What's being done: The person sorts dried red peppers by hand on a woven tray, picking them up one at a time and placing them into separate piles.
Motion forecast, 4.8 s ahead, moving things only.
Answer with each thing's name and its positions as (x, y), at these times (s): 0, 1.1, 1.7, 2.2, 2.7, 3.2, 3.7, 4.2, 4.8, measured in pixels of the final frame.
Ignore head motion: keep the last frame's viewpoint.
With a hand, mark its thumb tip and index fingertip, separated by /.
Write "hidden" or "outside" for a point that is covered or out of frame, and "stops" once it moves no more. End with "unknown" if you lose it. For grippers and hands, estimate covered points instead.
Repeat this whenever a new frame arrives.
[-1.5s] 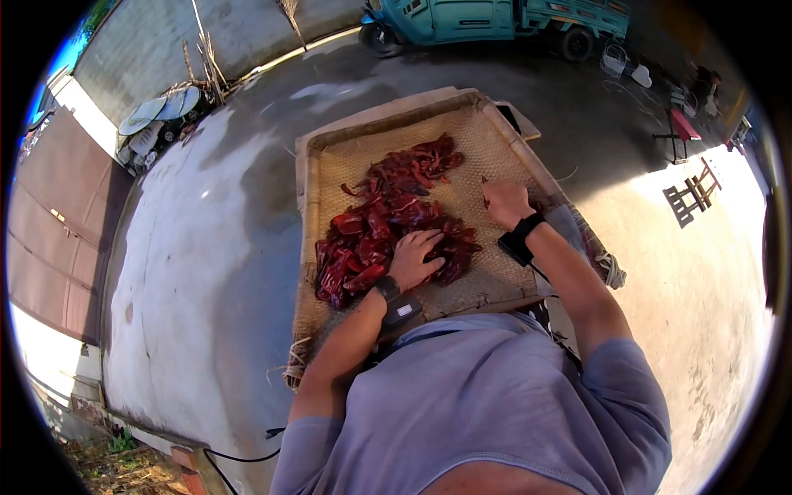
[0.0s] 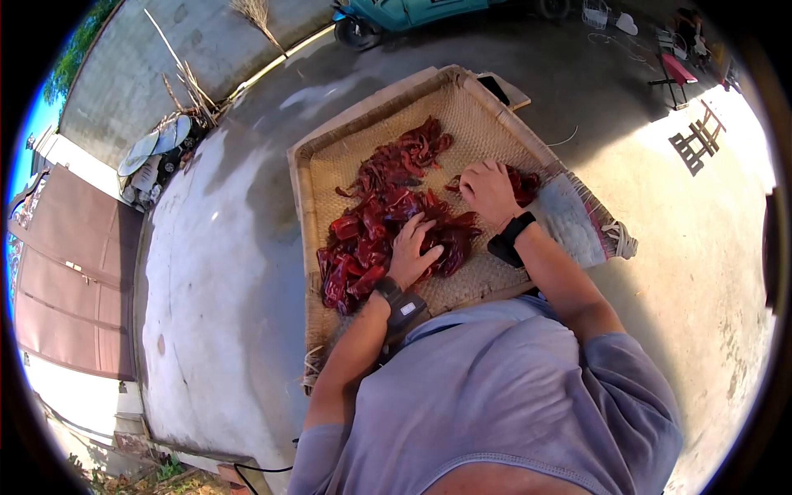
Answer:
slender dried red pepper: (454, 187) (467, 168) (462, 164) stops
glossy dried red pepper: hidden hidden (448, 211) (457, 214) (465, 182) hidden hidden hidden hidden
long dark red dried pepper: hidden (462, 235) (462, 235) (462, 235) (458, 237) (457, 237) (462, 236) (454, 241) (463, 196)
left hand: (441, 248)/(432, 221) (441, 243)/(436, 229) (437, 246)/(438, 220) (441, 254)/(447, 235) (440, 252)/(440, 231) (440, 244)/(428, 212) (440, 253)/(448, 239) (450, 266)/(438, 249) (431, 228)/(428, 224)
right hand: (465, 186)/(467, 185) (484, 175)/(481, 166) (460, 202)/(456, 196) (463, 214)/(458, 206) (474, 182)/(472, 177) (449, 230)/(449, 227) (464, 192)/(464, 186) (462, 245)/(460, 231) (449, 201)/(452, 197)

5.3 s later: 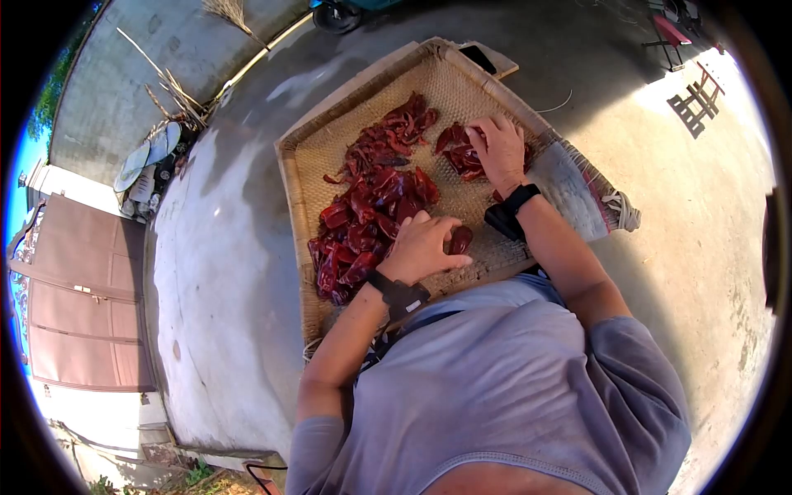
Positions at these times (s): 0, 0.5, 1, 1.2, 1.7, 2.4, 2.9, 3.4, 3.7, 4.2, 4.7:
plump tapered dried red pepper: (459, 241) (427, 188) (457, 156) hidden hidden hidden hidden hidden hidden hidden hidden
long thin dried red pepper: hidden hidden hidden hidden hidden (433, 193) (433, 191) (471, 117) hidden hidden hidden
wrinkled dried red pepper: hidden hidden hidden hidden hidden hidden hidden hidden (421, 161) (415, 166) (481, 125)
left hand: (465, 260)/(454, 228) (419, 199)/(412, 183) (416, 191)/(407, 165) (419, 194)/(427, 178) (415, 184)/(422, 175) (417, 207)/(418, 183) (417, 201)/(417, 187) (454, 205)/(455, 195) (426, 194)/(426, 169) (421, 178)/(407, 163) (397, 178)/(391, 162)
right hand: (471, 134)/(473, 129) (431, 192)/(426, 178) (472, 147)/(468, 128) (451, 162)/(442, 151) (444, 180)/(438, 166) (466, 142)/(465, 127) (452, 190)/(445, 179) (485, 130)/(491, 120) (475, 133)/(479, 116) (438, 180)/(429, 151) (483, 128)/(478, 110)

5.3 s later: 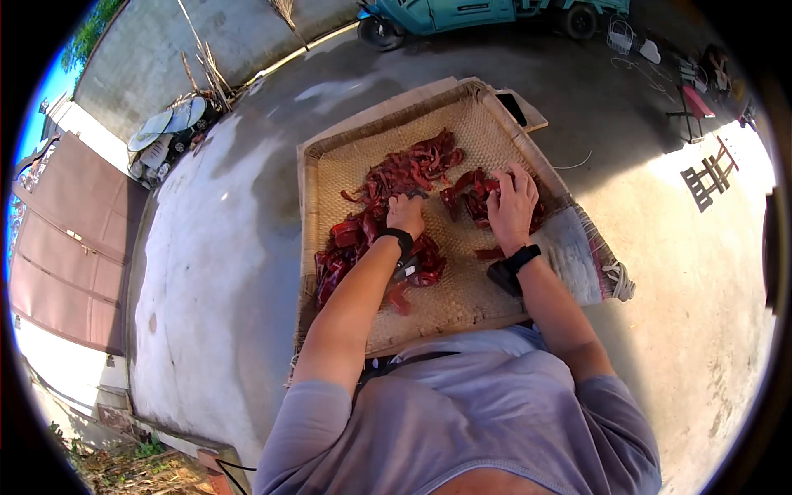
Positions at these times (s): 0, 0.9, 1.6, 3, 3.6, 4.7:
dark red dried pepper: hidden (444, 232) (490, 192) hidden hidden hidden
broad dark red dried pepper: hidden hidden hidden hidden (428, 245) (446, 239)
left hand: (416, 221)/(417, 211) (428, 237)/(425, 230) (423, 227)/(418, 219) (437, 241)/(435, 221) (408, 259)/(410, 242) (438, 249)/(435, 236)
right hand: (497, 192)/(497, 173) (449, 229)/(443, 212) (487, 189)/(489, 172) (501, 184)/(497, 178) (451, 233)/(443, 218) (487, 192)/(487, 184)

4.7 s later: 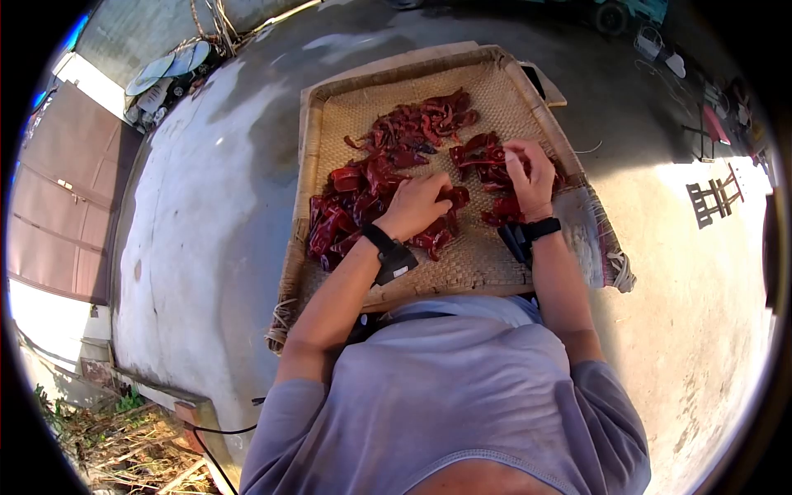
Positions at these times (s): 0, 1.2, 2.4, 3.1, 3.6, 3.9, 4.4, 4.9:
broad dark red dried pepper: (454, 197) (472, 179) hidden hidden hidden hidden hidden hidden
pointed dried red pepper: hidden hidden (434, 202) (450, 208) (447, 186) (458, 165) hidden hidden
wide glossy dried red pepper: hidden hidden hidden (421, 216) (417, 199) (420, 202) (438, 223) (421, 200)
short dried red pepper: hidden hidden hidden (426, 182) (413, 167) (418, 164) (444, 191) (504, 155)
left hand: (446, 206)/(444, 191) (470, 194)/(464, 171) (436, 219)/(434, 202) (424, 187)/(430, 185) (412, 176)/(412, 171) (419, 176)/(422, 167) (446, 197)/(450, 185) (413, 186)/(424, 184)
right hand: (506, 153)/(507, 146) (475, 170)/(473, 158) (460, 192)/(452, 181) (523, 153)/(526, 142) (454, 202)/(442, 175) (479, 169)/(462, 151) (454, 187)/(447, 174) (505, 153)/(509, 142)

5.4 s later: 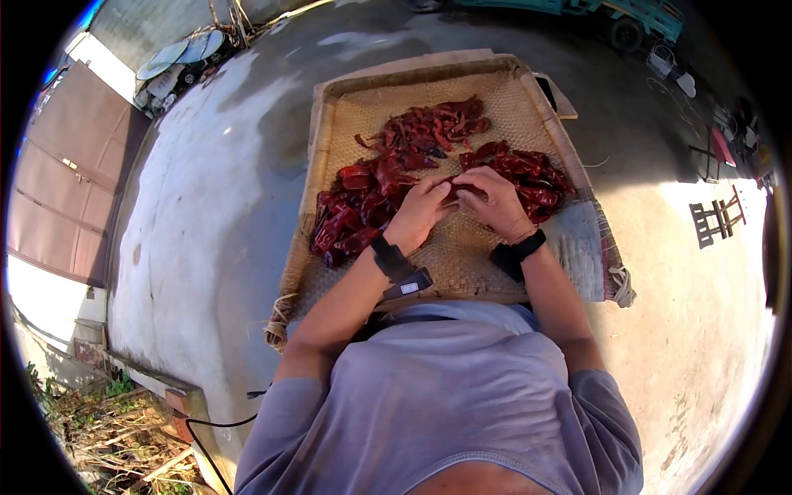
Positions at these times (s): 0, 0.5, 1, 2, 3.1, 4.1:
wide glossy dried red pepper: (459, 188) (522, 165) hidden hidden hidden hidden
bright red dried pepper: hidden (403, 183) (450, 192) (510, 162) hidden hidden
left hand: (445, 187)/(448, 178) (390, 194)/(389, 177) (442, 194)/(445, 186) (400, 177)/(400, 168) (398, 204)/(394, 182) (461, 216)/(453, 191)
right hand: (461, 197)/(458, 179) (522, 167)/(536, 155) (472, 192)/(460, 164) (507, 160)/(507, 147) (498, 165)/(498, 150) (539, 154)/(537, 145)

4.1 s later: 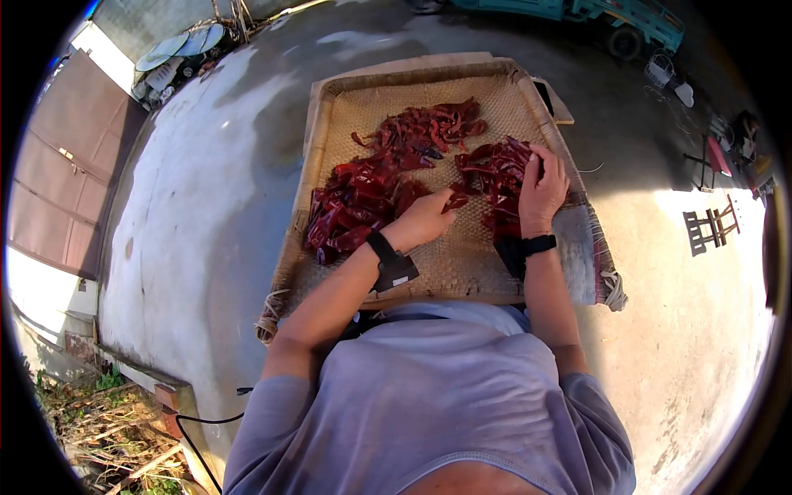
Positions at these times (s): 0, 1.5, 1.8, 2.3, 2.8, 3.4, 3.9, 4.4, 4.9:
large dark red dried pepper: (455, 200) (454, 184) (531, 157) hidden hidden hidden hidden hidden hidden
slim bright red dried pepper: hidden (422, 179) (441, 202) (427, 197) (408, 196) hidden hidden hidden hidden
left hand: (455, 217)/(447, 191) (425, 198)/(415, 178) (446, 225)/(439, 201) (420, 231)/(429, 214) (420, 228)/(421, 209) (445, 204)/(454, 168) (408, 188)/(411, 165) (460, 199)/(458, 178) (468, 184)/(470, 162)
right hand: (535, 157)/(533, 148) (472, 186)/(468, 171) (533, 159)/(540, 150) (531, 161)/(539, 145) (520, 165)/(520, 148) (513, 167)/(510, 151) (508, 167)/(505, 154) (499, 168)/(495, 156) (498, 168)/(493, 157)

